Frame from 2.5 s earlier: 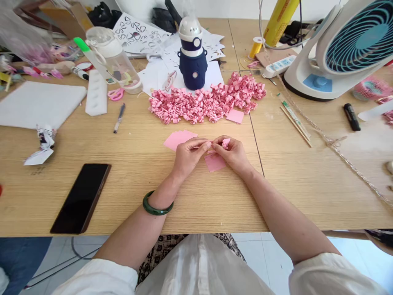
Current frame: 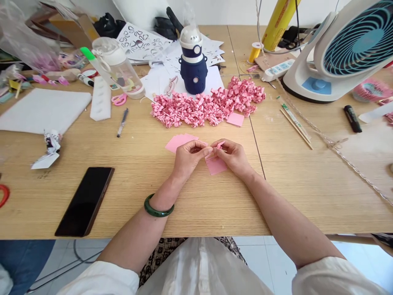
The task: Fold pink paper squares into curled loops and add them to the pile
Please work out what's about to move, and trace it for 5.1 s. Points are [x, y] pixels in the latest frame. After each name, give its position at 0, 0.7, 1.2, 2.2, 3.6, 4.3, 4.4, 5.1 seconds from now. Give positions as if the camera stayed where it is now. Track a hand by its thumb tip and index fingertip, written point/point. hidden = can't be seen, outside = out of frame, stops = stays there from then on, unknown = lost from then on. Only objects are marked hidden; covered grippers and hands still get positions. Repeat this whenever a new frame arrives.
left hand: [213, 149]/[207, 149] [209, 143]/[212, 143] [210, 146]/[211, 145] [212, 146]/[207, 146] [209, 144]/[211, 145] [206, 143]/[209, 146] [204, 142]/[209, 144] [207, 144]/[211, 142]
right hand: [211, 148]/[213, 150] [213, 145]/[216, 147] [211, 149]/[213, 148] [214, 143]/[214, 147] [215, 142]/[215, 146] stops

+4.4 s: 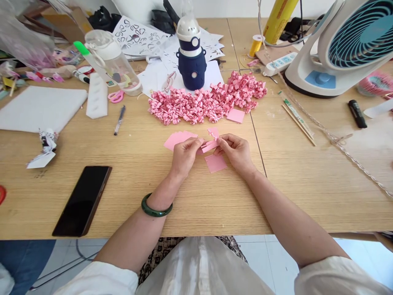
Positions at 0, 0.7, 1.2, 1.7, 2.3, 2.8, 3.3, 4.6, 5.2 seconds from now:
left hand: [203, 139]/[208, 141] [206, 141]/[210, 139] [209, 143]/[207, 144] [211, 145]/[205, 147] [200, 133]/[209, 138] [209, 143]/[211, 140] [213, 146]/[207, 145] [212, 147]/[206, 146] [192, 126]/[194, 131]
right hand: [216, 137]/[215, 143] [216, 136]/[216, 142] [215, 138]/[215, 143] [213, 141]/[212, 144] [216, 137]/[217, 142] [216, 138]/[216, 142] [211, 143]/[211, 146] [210, 147]/[209, 147] [216, 139]/[217, 143]

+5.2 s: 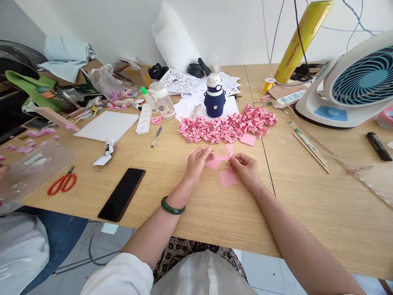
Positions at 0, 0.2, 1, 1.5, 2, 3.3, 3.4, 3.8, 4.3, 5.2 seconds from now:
folded pink paper piece: [227, 154] [229, 151] [232, 151] [234, 152] [235, 150] [232, 154] [231, 155] [230, 154] [236, 155] [239, 156]
left hand: [211, 145]/[211, 149] [184, 156]/[187, 156] [174, 225]/[173, 207] [173, 226]/[171, 206] unknown
right hand: [229, 157]/[229, 161] [233, 155]/[233, 159] [236, 155]/[235, 157] [238, 155]/[236, 158] [238, 154]/[236, 158] [238, 153]/[237, 159] [235, 153]/[235, 158] [236, 150]/[234, 152] [234, 153]/[236, 159] [230, 158]/[232, 160]

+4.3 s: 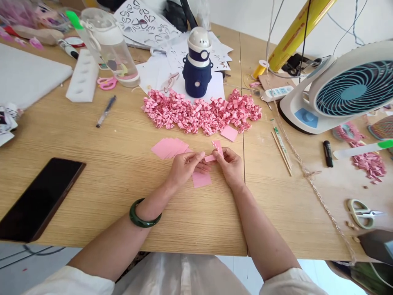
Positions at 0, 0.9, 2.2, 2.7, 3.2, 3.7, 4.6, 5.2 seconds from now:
left hand: [209, 152]/[209, 161] [208, 156]/[207, 158] [208, 157]/[207, 159] [207, 155]/[208, 159] [210, 158]/[208, 160] [209, 156]/[207, 158] [207, 158]/[204, 160] [205, 154]/[209, 153]
right hand: [213, 151]/[214, 156] [208, 157]/[209, 158] [208, 157]/[210, 159] [210, 155]/[211, 160] [208, 157]/[211, 161] [207, 157]/[209, 160] [207, 157]/[208, 160] [210, 155]/[209, 158]

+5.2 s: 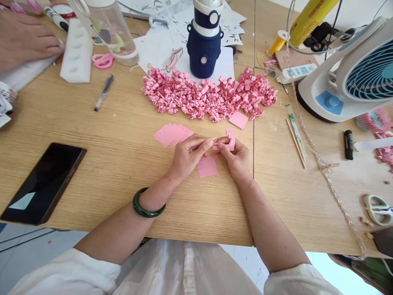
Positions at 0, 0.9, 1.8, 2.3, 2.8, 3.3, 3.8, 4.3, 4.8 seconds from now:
left hand: [213, 141]/[216, 141] [213, 144]/[209, 149] [211, 145]/[213, 146] [213, 145]/[213, 147] [211, 143]/[214, 146] [213, 145]/[213, 148] [214, 146]/[210, 148] stops

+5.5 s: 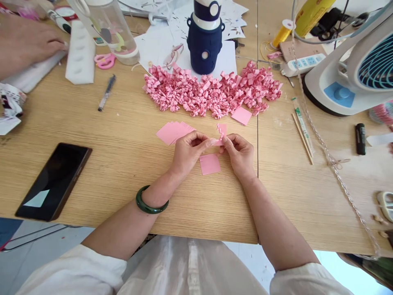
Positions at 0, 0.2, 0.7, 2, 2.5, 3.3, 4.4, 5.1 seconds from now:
left hand: [217, 138]/[209, 143] [204, 127]/[211, 128] [213, 138]/[217, 138] [212, 133]/[211, 131] [217, 139]/[216, 138] [216, 144]/[211, 145] [218, 143]/[219, 140] [215, 143]/[213, 143]
right hand: [221, 135]/[221, 144] [223, 135]/[223, 143] [224, 134]/[223, 142] [221, 136]/[221, 143] [222, 135]/[222, 142] [216, 140]/[217, 146] [218, 138]/[218, 145] [213, 144]/[214, 147]

